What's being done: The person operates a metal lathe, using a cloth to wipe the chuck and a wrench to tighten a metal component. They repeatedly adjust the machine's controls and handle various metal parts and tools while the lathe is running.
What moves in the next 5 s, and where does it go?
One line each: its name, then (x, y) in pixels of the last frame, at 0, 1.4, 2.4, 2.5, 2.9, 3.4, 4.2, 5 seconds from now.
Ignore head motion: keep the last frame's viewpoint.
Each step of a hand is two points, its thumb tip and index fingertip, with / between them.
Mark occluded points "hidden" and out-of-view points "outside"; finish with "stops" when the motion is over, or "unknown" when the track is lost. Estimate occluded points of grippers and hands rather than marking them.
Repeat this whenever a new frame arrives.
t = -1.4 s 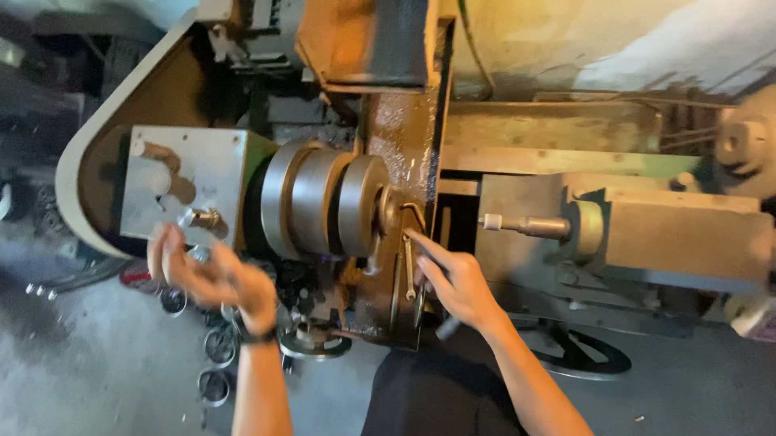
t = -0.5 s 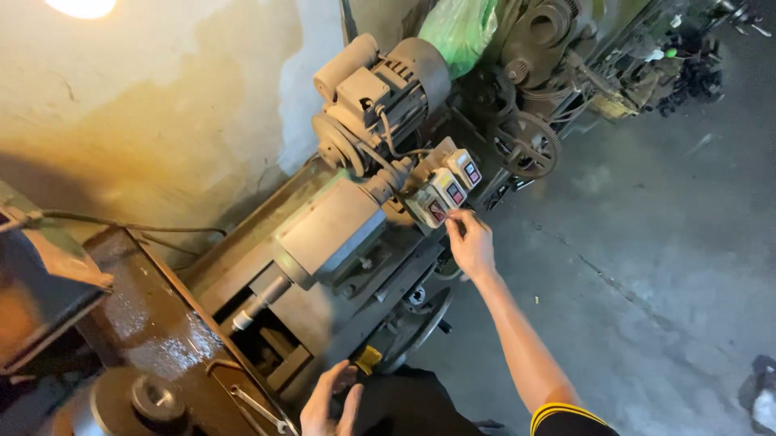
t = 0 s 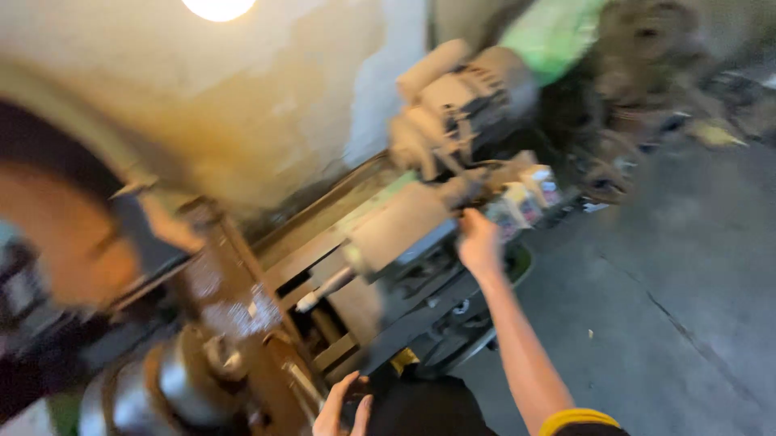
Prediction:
grey-brown cloth rag: hidden outside outside outside (331, 384) (290, 379) (289, 387) (306, 403)
left hand: (367, 395)/(355, 373) outside outside outside outside/(286, 430) (131, 340)/(113, 363) outside outside
right hand: (465, 225)/(463, 220) outside outside outside/(357, 409) (316, 385)/(287, 331) (257, 388)/(222, 333) (255, 371)/(238, 349) (292, 347)/(266, 350)

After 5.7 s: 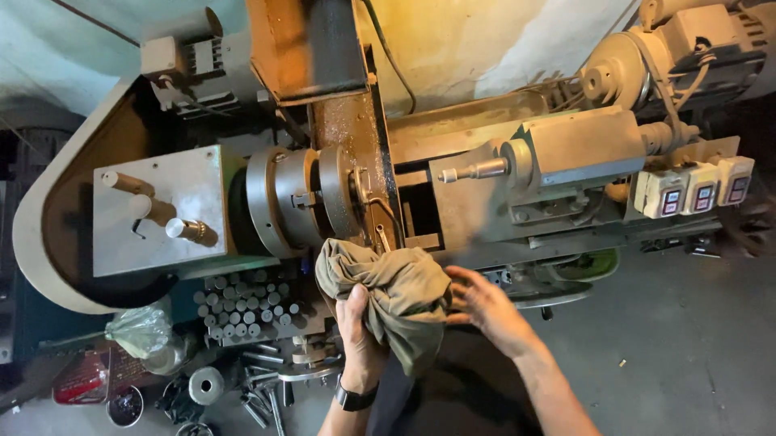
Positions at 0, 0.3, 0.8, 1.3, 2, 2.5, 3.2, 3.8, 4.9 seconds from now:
grey-brown cloth rag: (388, 294) (385, 287) (401, 314) (441, 231) (394, 221) (405, 235) (298, 352) (261, 385) (254, 345)
left hand: (354, 292)/(359, 272) (359, 299)/(362, 283) (346, 288)/(331, 265) (453, 273)/(427, 242) (284, 139)/(261, 157) (339, 299)/(323, 286) (289, 354)/(285, 344) (199, 428)/(212, 389) (251, 355)/(231, 340)
right hand: (468, 286)/(451, 270) (439, 324)/(439, 292) (489, 351)/(481, 337) (428, 220)/(426, 172) (380, 209)/(372, 171) (387, 201)/(373, 178) (313, 342)/(293, 312) (162, 238)/(180, 217) (261, 367)/(239, 353)

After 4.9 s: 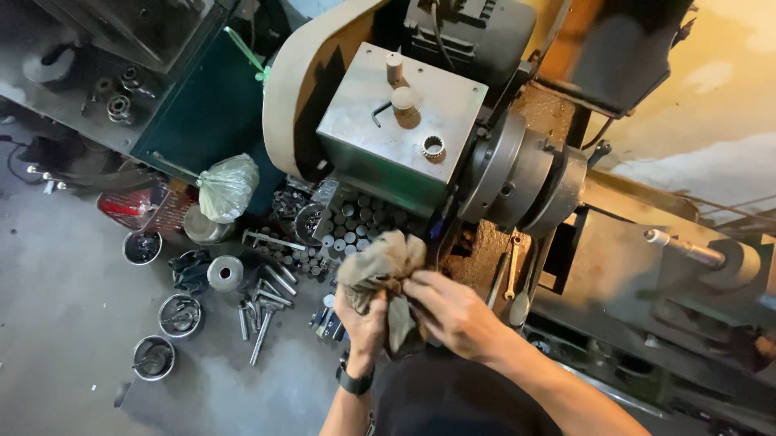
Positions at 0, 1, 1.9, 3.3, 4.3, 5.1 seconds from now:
grey-brown cloth rag: (386, 281) (358, 225) stops
shiny steel cylindrical pin: hidden (542, 316) (589, 299) (550, 221) (543, 221) (540, 225)
ribbed metal bearing sleeve: (433, 148) (433, 148) (590, 293) hidden hidden hidden
round lathe chuck: (524, 179) (524, 179) (524, 179) (522, 185) (513, 186) (489, 192)
left hand: (377, 288)/(363, 262) (428, 165)/(403, 136) (595, 307)/(603, 279) (518, 153)/(522, 135) (513, 152)/(520, 133) (495, 170)/(494, 143)
right hand: (413, 308)/(407, 285) (565, 323)/(539, 305) (601, 311)/(599, 291) (560, 227)/(566, 210) (555, 227)/(561, 206) (582, 165)/(532, 167)

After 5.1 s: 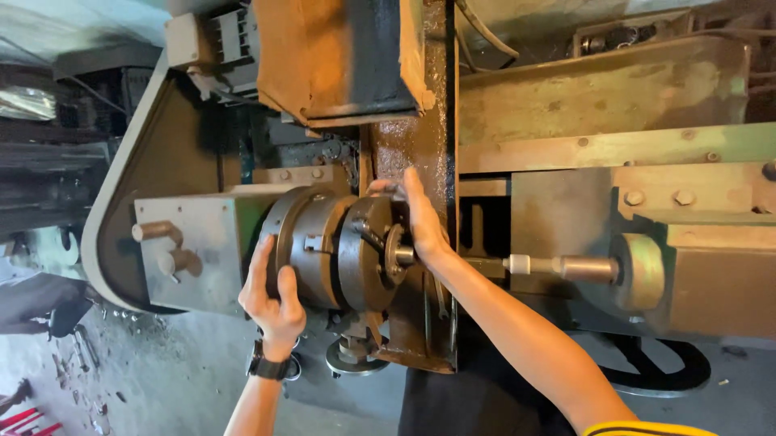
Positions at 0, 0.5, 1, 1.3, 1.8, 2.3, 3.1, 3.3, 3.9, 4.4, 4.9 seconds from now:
round lathe chuck: (330, 251) (330, 245) (326, 247) (324, 251) (319, 259) (316, 264) (317, 264) (313, 265) (309, 295) stops
long bent metal tool: (442, 268) (442, 268) (442, 268) (442, 268) (442, 268) (442, 268) (441, 310) (422, 349) (393, 299) stops
left hand: (284, 266)/(269, 237) (285, 263)/(268, 234) (282, 266)/(266, 235) (278, 266)/(262, 237) (279, 268)/(237, 238) (273, 270)/(239, 243) (284, 283)/(240, 256) (287, 296)/(235, 280) (416, 238)/(412, 211) (415, 236)/(407, 214) (420, 245)/(402, 221)
right hand: (414, 168)/(373, 185) (412, 170)/(368, 195) (407, 172)/(366, 196) (403, 175)/(364, 200) (439, 244)/(444, 232) (416, 361)/(445, 335) (432, 306)/(425, 314) (426, 383)/(412, 376) (389, 329)/(385, 309) (390, 322)/(382, 306) (389, 318)/(382, 304)

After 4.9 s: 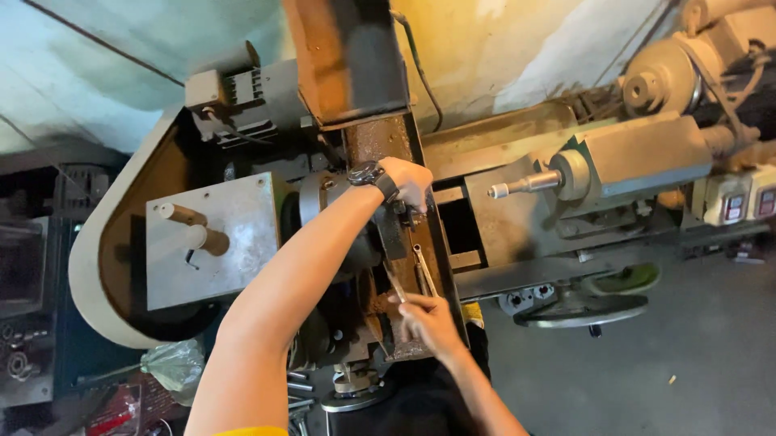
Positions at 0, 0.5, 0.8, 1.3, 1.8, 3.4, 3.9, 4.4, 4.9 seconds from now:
shiny steel cylindrical pin: hidden hidden hidden hidden (313, 185) hidden hidden hidden (214, 247)
long bent metal tool: (398, 288) (394, 290) (392, 290) (448, 301) (437, 271) stops
left hand: (423, 214)/(403, 202) (426, 215)/(410, 205) (433, 209)/(428, 199) (430, 211)/(424, 196) (315, 193)/(318, 170) (478, 338)/(472, 321) (645, 326)/(638, 302) (629, 320)/(620, 303) (609, 327)/(600, 312)
right hand: (403, 306)/(391, 298) (398, 306)/(385, 300) (396, 307)/(383, 298) (453, 339)/(446, 331) (440, 316)/(447, 294) (670, 249)/(696, 232) (691, 213)/(723, 191) (669, 198)/(670, 194) (645, 183)/(642, 184)

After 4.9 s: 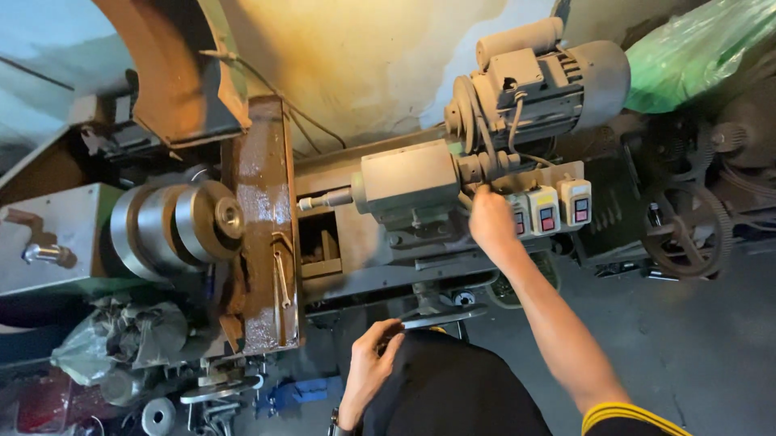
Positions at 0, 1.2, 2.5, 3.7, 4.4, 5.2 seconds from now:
strip of sandpaper: (467, 200) (377, 307) (297, 282) (307, 259) (289, 240) (260, 235)
left hand: (401, 336)/(399, 322) (377, 311)/(376, 305) (260, 360)/(262, 352) (101, 309)/(97, 301) (72, 252)/(27, 249) (77, 250)/(36, 246)
right hand: (476, 207)/(478, 207) (418, 322)/(414, 305) (301, 287)/(302, 280) (302, 253)/(300, 252) (282, 236)/(275, 232) (270, 249)/(257, 231)

